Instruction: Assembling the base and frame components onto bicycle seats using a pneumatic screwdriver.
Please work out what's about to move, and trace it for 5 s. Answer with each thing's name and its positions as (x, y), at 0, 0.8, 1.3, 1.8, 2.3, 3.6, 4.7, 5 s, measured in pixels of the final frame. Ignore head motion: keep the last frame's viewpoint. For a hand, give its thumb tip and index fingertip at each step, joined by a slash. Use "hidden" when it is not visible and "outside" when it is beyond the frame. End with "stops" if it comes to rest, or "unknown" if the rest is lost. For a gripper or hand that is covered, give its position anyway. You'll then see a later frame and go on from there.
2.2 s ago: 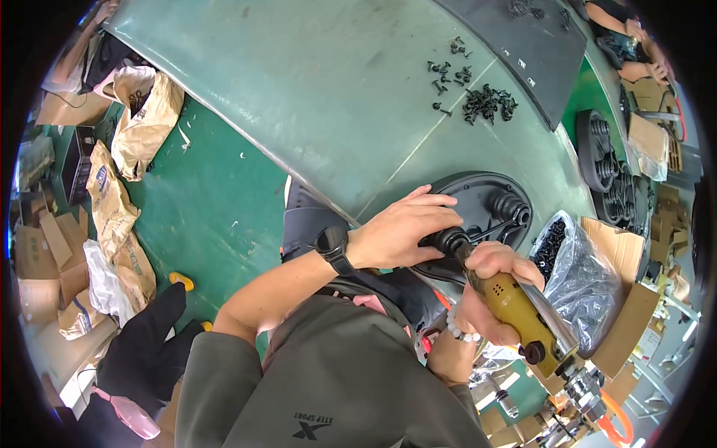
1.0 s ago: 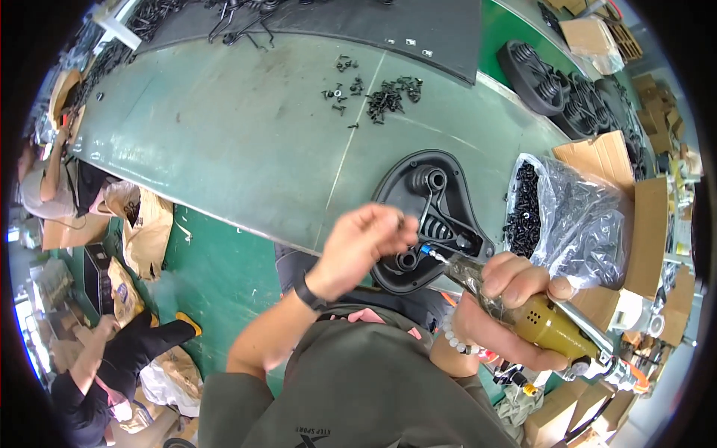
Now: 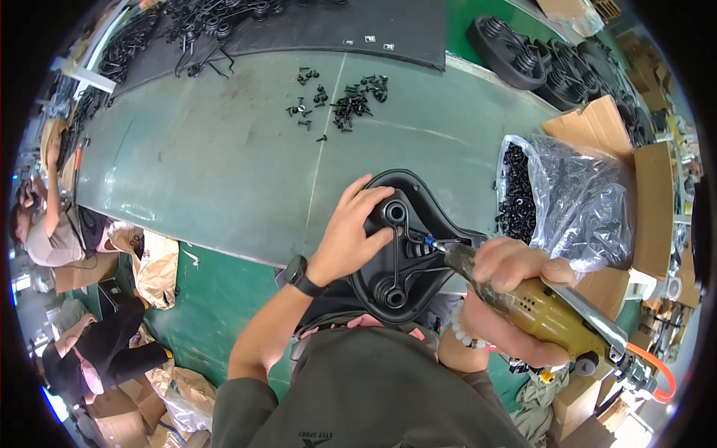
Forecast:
yellow pneumatic screwdriver: (538, 309) (450, 205) (581, 283) (529, 265) (481, 249) (487, 288) (422, 274) (417, 256)
black bicycle seat with springs: (406, 246) (403, 250) (409, 172) outside stops
left hand: (390, 232)/(390, 192) (397, 228)/(398, 190) (379, 154)/(365, 130) (520, 117)/(511, 105) (373, 102)/(366, 93) (398, 273)/(403, 256) (318, 234)/(312, 217) (321, 226)/(317, 214)
right hand: (549, 375)/(565, 264) (435, 239)/(421, 181) (585, 305)/(583, 251) (510, 266)/(513, 231) (450, 246)/(465, 230) (510, 295)/(481, 250) (476, 264)/(457, 250) (445, 238)/(433, 224)

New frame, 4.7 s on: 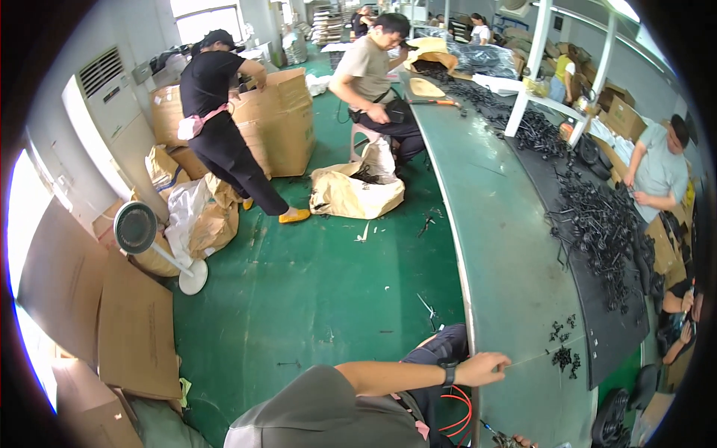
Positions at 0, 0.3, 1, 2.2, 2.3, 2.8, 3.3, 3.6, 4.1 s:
yellow pneumatic screwdriver: (506, 441) (488, 437) (499, 440) (516, 410) (516, 410) (538, 399) stops
left hand: (501, 374)/(508, 366) (497, 372)/(507, 367) (516, 357)/(524, 346) (536, 386)/(545, 376) (536, 388)/(545, 378) (526, 393)/(533, 384) (523, 400)/(530, 390) (521, 404)/(527, 395) (526, 396)/(532, 389)
right hand: outside/(536, 445) (515, 444)/(517, 434) (514, 442)/(507, 429) (510, 410)/(499, 417) (509, 411)/(499, 416) (522, 407)/(526, 403) (522, 408)/(526, 407) (522, 412)/(525, 413) (509, 423)/(512, 426)

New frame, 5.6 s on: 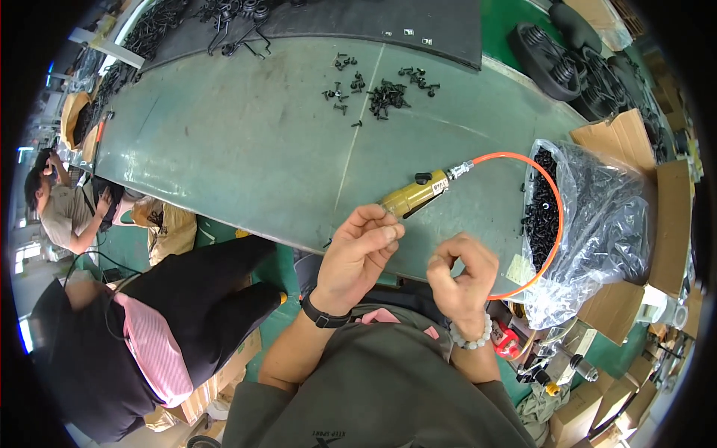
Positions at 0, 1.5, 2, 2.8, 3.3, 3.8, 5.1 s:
yellow pneumatic screwdriver: (410, 196) (410, 196) (410, 196) (414, 195) (446, 243) (505, 268) (496, 276)
left hand: (388, 233)/(385, 214) (391, 242)/(383, 225) (401, 255)/(399, 244) (400, 222)/(395, 188) (427, 259)/(435, 234) (386, 252)/(394, 252) unknown
right hand: (433, 257)/(440, 258) (410, 249)/(417, 245) (417, 258)/(421, 262) (416, 259)/(420, 251) (435, 245)/(433, 224) (524, 270)/(514, 231) (508, 274)/(487, 262)

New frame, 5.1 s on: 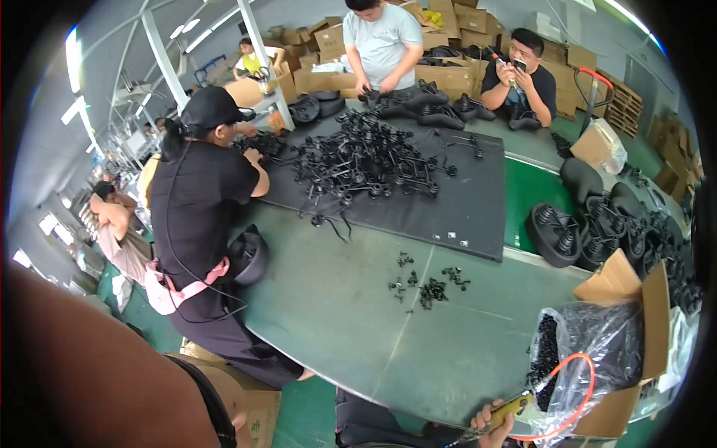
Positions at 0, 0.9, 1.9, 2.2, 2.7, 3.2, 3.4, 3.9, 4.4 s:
yellow pneumatic screwdriver: (503, 412) (500, 406) hidden hidden hidden (499, 395) (496, 398) (500, 401) hidden
left hand: (290, 355)/(212, 204) (348, 381)/(346, 267) (429, 348)/(427, 345) (430, 346)/(427, 346) (429, 349)/(428, 347) (414, 342)/(411, 334) (405, 346)/(405, 338) (412, 349)/(409, 344) unknown
right hand: (514, 410)/(496, 403) (513, 403)/(495, 395) (533, 388)/(514, 380) (529, 385)/(508, 381) (523, 387)/(506, 381) (502, 394)/(492, 381) (497, 396)/(486, 384) (503, 395)/(490, 389) (515, 395)/(505, 385)

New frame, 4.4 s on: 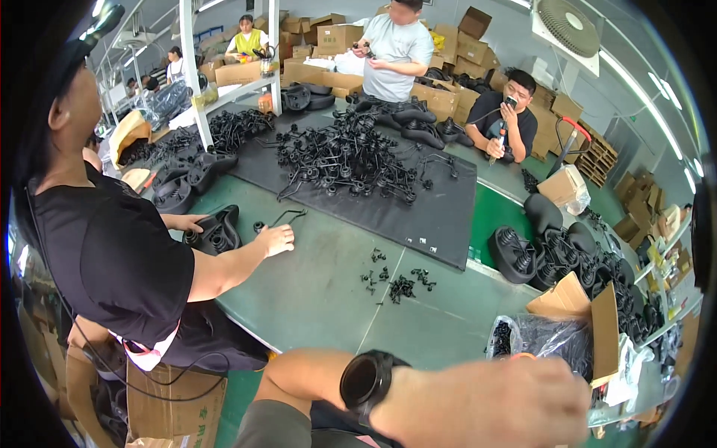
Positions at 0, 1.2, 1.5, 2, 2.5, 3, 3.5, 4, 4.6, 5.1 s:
yellow pneumatic screwdriver: hidden (460, 401) (464, 399) (470, 395) (464, 400) (464, 402) (462, 399) (466, 398) (466, 404) (498, 410)
black bicycle seat with springs: (215, 235) (215, 235) (215, 235) (215, 235) (215, 235) (215, 235) (215, 235) (215, 235) (302, 314) (397, 363)
left hand: (547, 447)/(581, 421) (362, 348)/(359, 347) (367, 348)/(365, 346) (368, 353)/(364, 351) (367, 351)/(363, 350) (368, 351)/(366, 350) (367, 350)/(365, 350) (366, 352)/(363, 352) (281, 328)/(266, 319) (369, 349)/(364, 330)
right hand: (472, 397)/(463, 388) (470, 395)/(457, 389) (470, 396)/(457, 387) (471, 398)/(457, 391) (472, 398)/(455, 392) (474, 398)/(459, 391) (472, 396)/(457, 390) (473, 396)/(458, 390) (480, 401)/(459, 394) (519, 417)/(478, 408)

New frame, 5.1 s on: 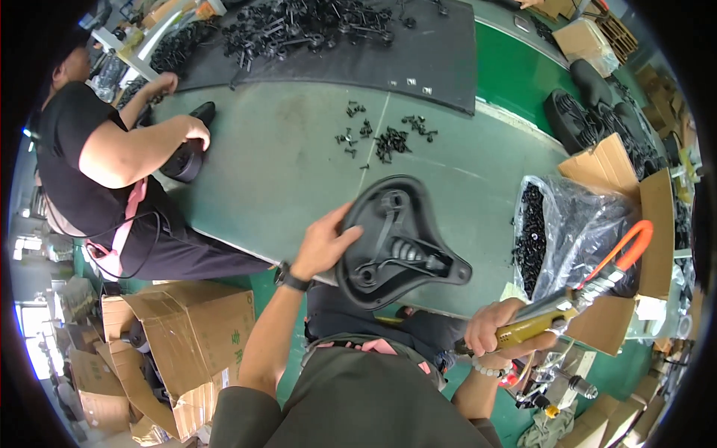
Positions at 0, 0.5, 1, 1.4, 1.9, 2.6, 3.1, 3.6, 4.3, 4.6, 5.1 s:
yellow pneumatic screwdriver: (529, 326) (485, 332) (431, 310) (416, 306) (449, 355) (508, 353) (514, 342) (524, 348) (444, 266) (445, 245) (564, 345)
black bicycle seat with springs: (394, 244) (422, 245) (415, 244) (411, 245) (423, 254) (423, 254) (423, 254) (420, 271) (406, 282) (410, 278) (471, 198)
small black screw: hidden hidden hidden hidden hidden (401, 288) (402, 290) (427, 278) hidden hidden hidden
left hand: (357, 230)/(349, 205) (405, 290)/(398, 256) (404, 291)/(398, 264) (397, 294)/(400, 257) (382, 269)/(377, 247) (400, 296)/(401, 282) (401, 297)/(404, 289) (410, 251)/(411, 220) (407, 269)/(417, 236) (414, 263)/(424, 232) (453, 170)/(441, 152)
right hand: (555, 341)/(501, 322) (502, 389)/(475, 295) (422, 374)/(402, 270) (425, 358)/(409, 271) (458, 410)/(434, 318) (530, 418)/(527, 316) (541, 403)/(530, 305) (544, 411)/(551, 310) (426, 312)/(426, 227) (428, 267)/(430, 222) (583, 379)/(564, 317)

